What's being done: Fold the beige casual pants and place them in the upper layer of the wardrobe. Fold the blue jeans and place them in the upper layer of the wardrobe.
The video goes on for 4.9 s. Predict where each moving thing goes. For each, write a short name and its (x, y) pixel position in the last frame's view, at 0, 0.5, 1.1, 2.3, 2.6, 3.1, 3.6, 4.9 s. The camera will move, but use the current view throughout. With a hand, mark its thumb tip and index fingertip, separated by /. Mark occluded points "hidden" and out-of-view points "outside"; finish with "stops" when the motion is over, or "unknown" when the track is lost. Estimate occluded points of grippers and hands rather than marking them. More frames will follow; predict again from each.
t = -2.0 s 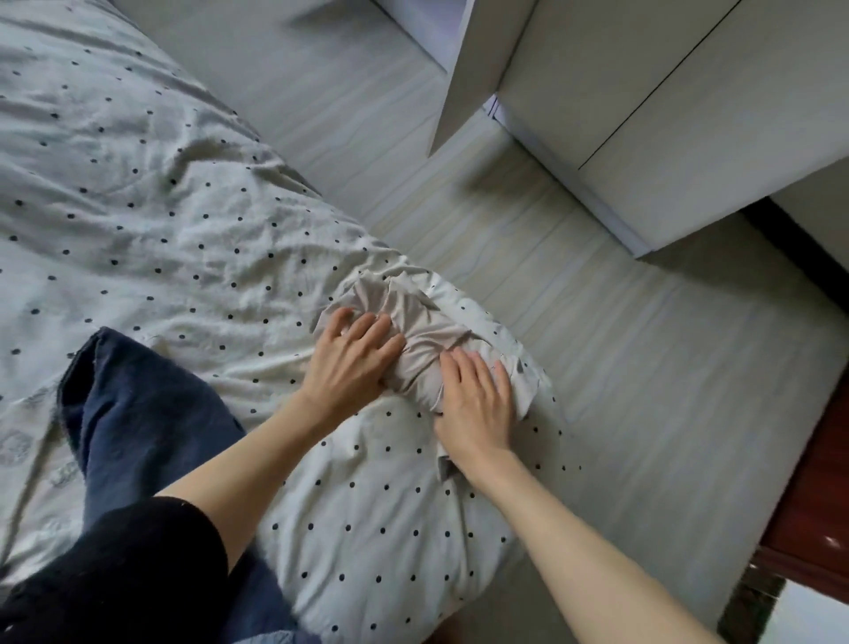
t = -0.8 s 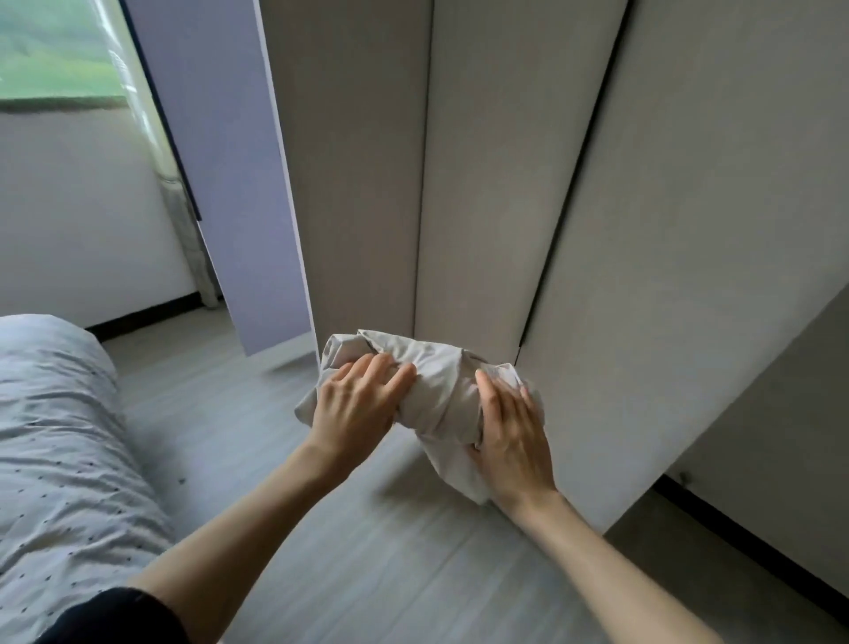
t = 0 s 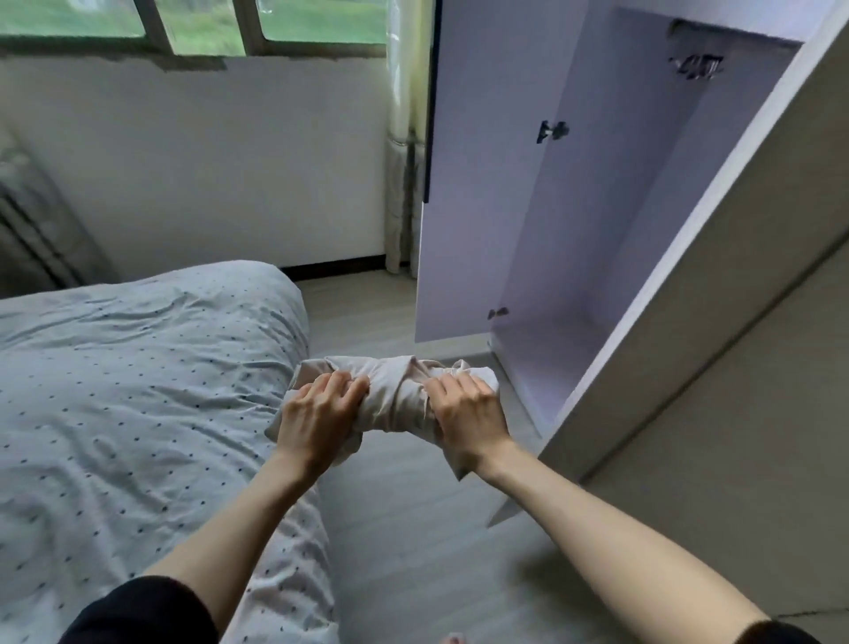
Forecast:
beige casual pants: (393, 394) (432, 159) outside outside outside outside outside hidden
left hand: (353, 414)/(354, 399) (396, 154)/(402, 149) (567, 4)/outside outside outside outside (665, 113)/(707, 100) unknown
right hand: (451, 423)/(441, 403) (466, 157)/(464, 154) outside outside outside outside (651, 162)/(702, 144) unknown

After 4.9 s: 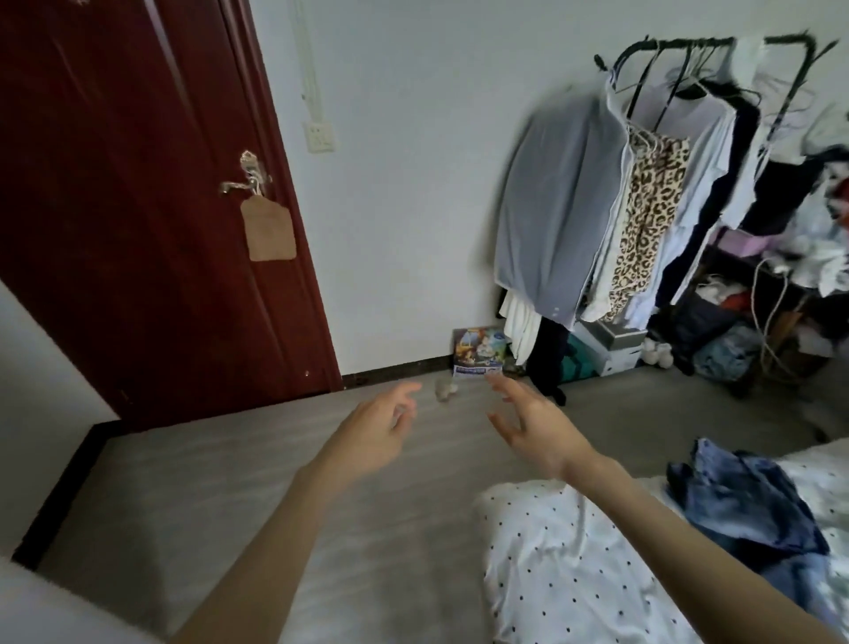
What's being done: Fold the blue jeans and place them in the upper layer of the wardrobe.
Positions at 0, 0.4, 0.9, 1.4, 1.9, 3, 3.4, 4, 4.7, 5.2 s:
blue jeans: (756, 524) (756, 524) (756, 524) (756, 524) (764, 543) outside outside (739, 507) outside (787, 484)
left hand: (413, 410)/(422, 384) (477, 308)/(486, 305) (595, 291)/(606, 294) (682, 369)/(693, 383) (727, 414)/(736, 432) outside outside outside outside outside
right hand: (488, 409)/(484, 370) (525, 326)/(527, 307) (630, 303)/(641, 299) (703, 407)/(731, 425) (704, 454)/(713, 464) outside outside (781, 383)/(791, 389) outside outside

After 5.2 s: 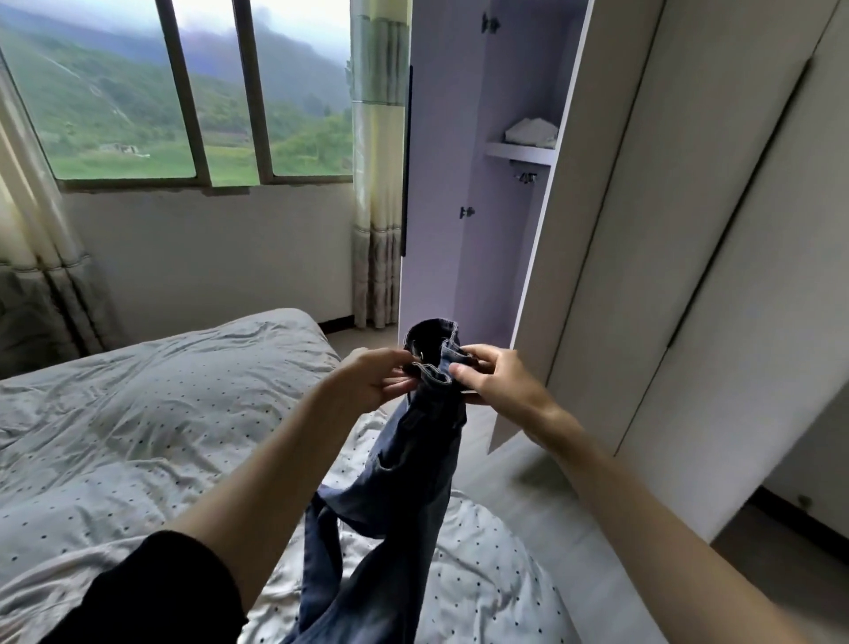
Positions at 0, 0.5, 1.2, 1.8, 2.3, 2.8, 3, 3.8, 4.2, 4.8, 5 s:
blue jeans: (398, 498) (422, 487) (700, 357) (824, 343) (709, 325) (353, 499) (352, 562) (277, 616) (295, 625) (325, 607) (333, 595)
left hand: (417, 364)/(417, 368) (474, 352)/(478, 354) (768, 135)/(750, 113) outside (682, 98)/(690, 85) (245, 387)/(249, 379) (145, 489)/(158, 518) outside outside/(236, 604) (395, 560)/(390, 579) (402, 569)/(397, 577)
right hand: (448, 366)/(445, 355) (486, 378)/(494, 362) outside outside (822, 87)/(835, 58) (273, 392)/(277, 372) (158, 559)/(162, 538) outside (322, 616)/(323, 590) (445, 564)/(458, 558) (457, 551)/(480, 557)

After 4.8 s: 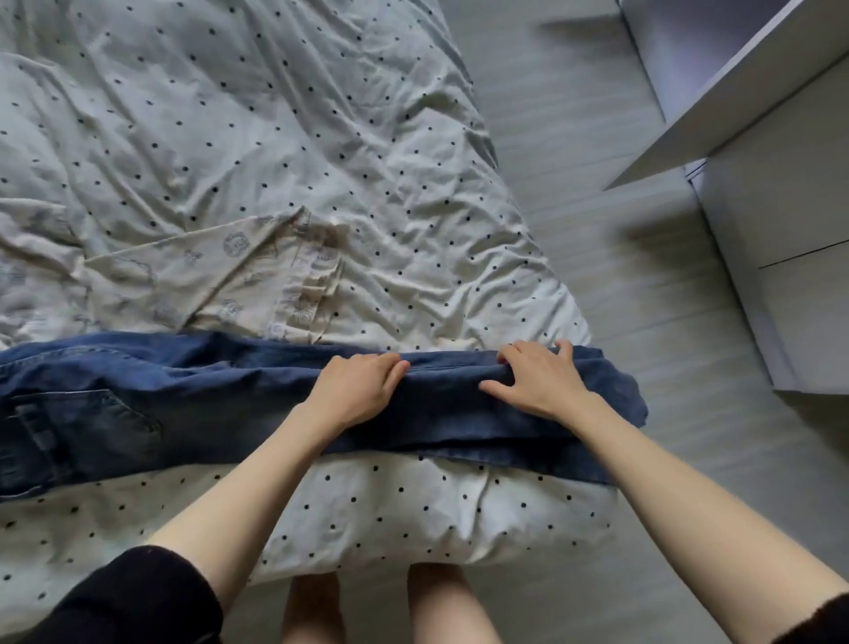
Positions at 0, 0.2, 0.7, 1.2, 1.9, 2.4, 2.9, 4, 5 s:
blue jeans: (279, 401) (282, 400) (315, 403) (330, 397) (318, 397) (329, 400) (324, 396) (260, 395) (248, 393)
left hand: (403, 359)/(392, 374) (412, 372)/(404, 374) (449, 441)/(452, 391) (448, 331)/(445, 335) (422, 443)/(459, 402) (425, 427)/(433, 371) (367, 478)/(407, 417) (114, 458)/(168, 418) (101, 451)/(143, 415)
right hand: (480, 380)/(502, 371) (504, 380)/(536, 391) (564, 440)/(565, 371) (612, 336)/(613, 343) (659, 423)/(632, 365) (703, 423)/(717, 361) (544, 443)/(545, 396) (418, 426)/(432, 385) (277, 439)/(281, 416)

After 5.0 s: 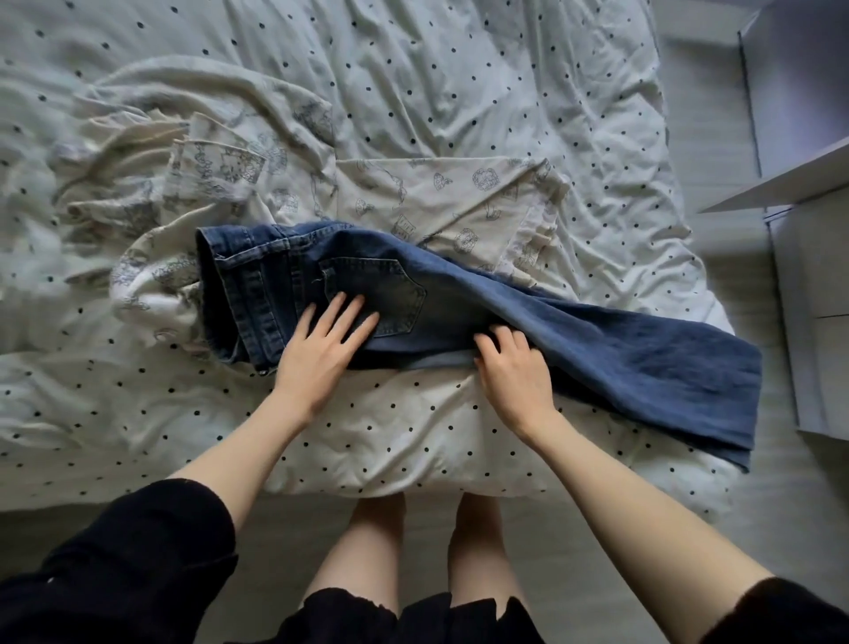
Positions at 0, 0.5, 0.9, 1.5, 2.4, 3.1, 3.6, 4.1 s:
blue jeans: (471, 319) (482, 329) (494, 341) (490, 324) (569, 349) (559, 351) (587, 350) (621, 359)
left hand: (337, 343)/(362, 319) (268, 338)/(297, 313) (227, 313)/(212, 257) (251, 258)/(226, 249) (498, 339)/(487, 309) (424, 304)/(404, 296) (448, 307)/(432, 305) (490, 323)/(455, 287)
right hand: (485, 366)/(489, 347) (455, 384)/(445, 372) (378, 346)/(376, 302) (315, 332)/(314, 275) (553, 300)/(526, 293) (454, 347)/(471, 302) (474, 345)/(480, 301) (547, 337)/(547, 297)

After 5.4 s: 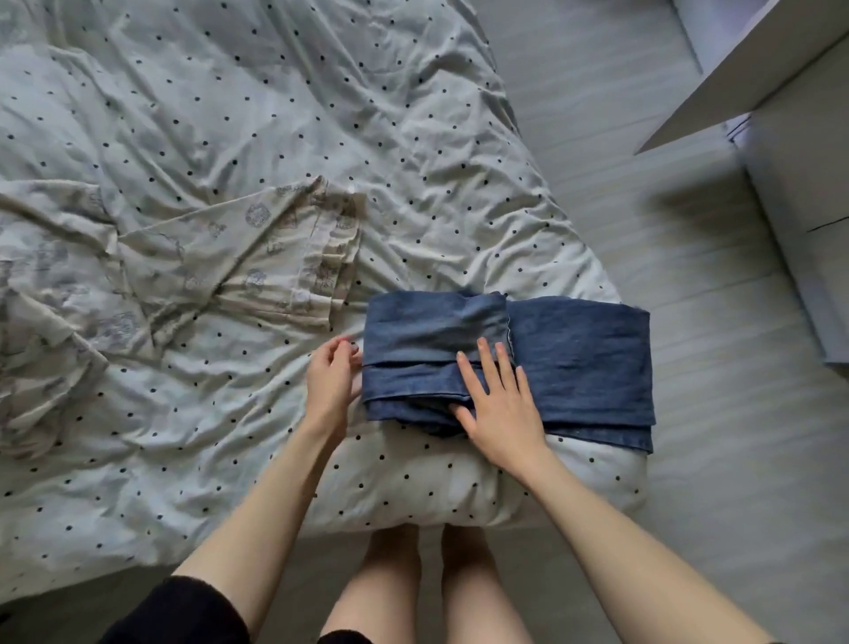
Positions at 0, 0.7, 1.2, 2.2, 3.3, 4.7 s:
blue jeans: (501, 365) (507, 353) (577, 358) (624, 361) (789, 317) (494, 370)
left hand: (349, 342)/(360, 337) (398, 329)/(381, 291) (508, 326)/(480, 294) (610, 349)/(577, 338) (725, 311)/(696, 265) (422, 389)/(424, 346)
right hand: (454, 401)/(465, 347) (438, 390)/(450, 330) (539, 378)/(524, 334) (662, 369)/(679, 349) (827, 363)/(822, 297) (487, 411)/(515, 353)

